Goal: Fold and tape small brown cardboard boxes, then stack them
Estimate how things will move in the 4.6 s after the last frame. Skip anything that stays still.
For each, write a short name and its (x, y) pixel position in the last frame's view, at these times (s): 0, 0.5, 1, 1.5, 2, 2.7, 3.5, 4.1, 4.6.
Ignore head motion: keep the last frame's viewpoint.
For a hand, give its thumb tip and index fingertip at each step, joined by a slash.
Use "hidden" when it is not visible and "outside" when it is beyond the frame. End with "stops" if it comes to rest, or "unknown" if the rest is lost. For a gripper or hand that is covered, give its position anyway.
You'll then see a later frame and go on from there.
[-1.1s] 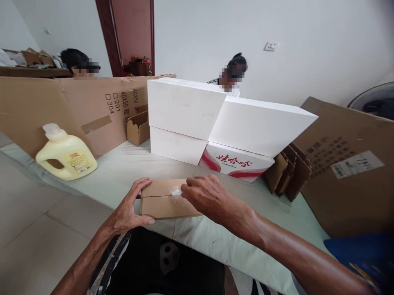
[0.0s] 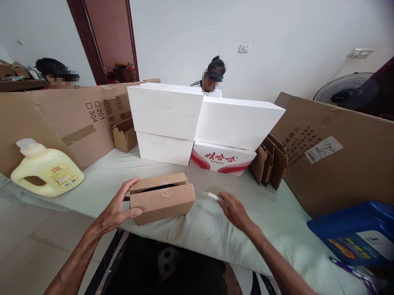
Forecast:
left hand: (140, 205)/(137, 179) (139, 191)/(142, 180) (139, 172)/(138, 168) (161, 192)/(165, 189) (166, 186)/(161, 194) (134, 181)/(144, 188) (82, 200)/(76, 212) (66, 220)/(71, 217) (135, 190)/(150, 193)
right hand: (220, 195)/(219, 199) (185, 199)/(185, 183) (175, 194)/(177, 190) (175, 190)/(175, 190) (173, 191)/(173, 189) (176, 202)/(181, 208) (179, 196)/(181, 201) (178, 197)/(179, 202) (174, 207)/(177, 208)

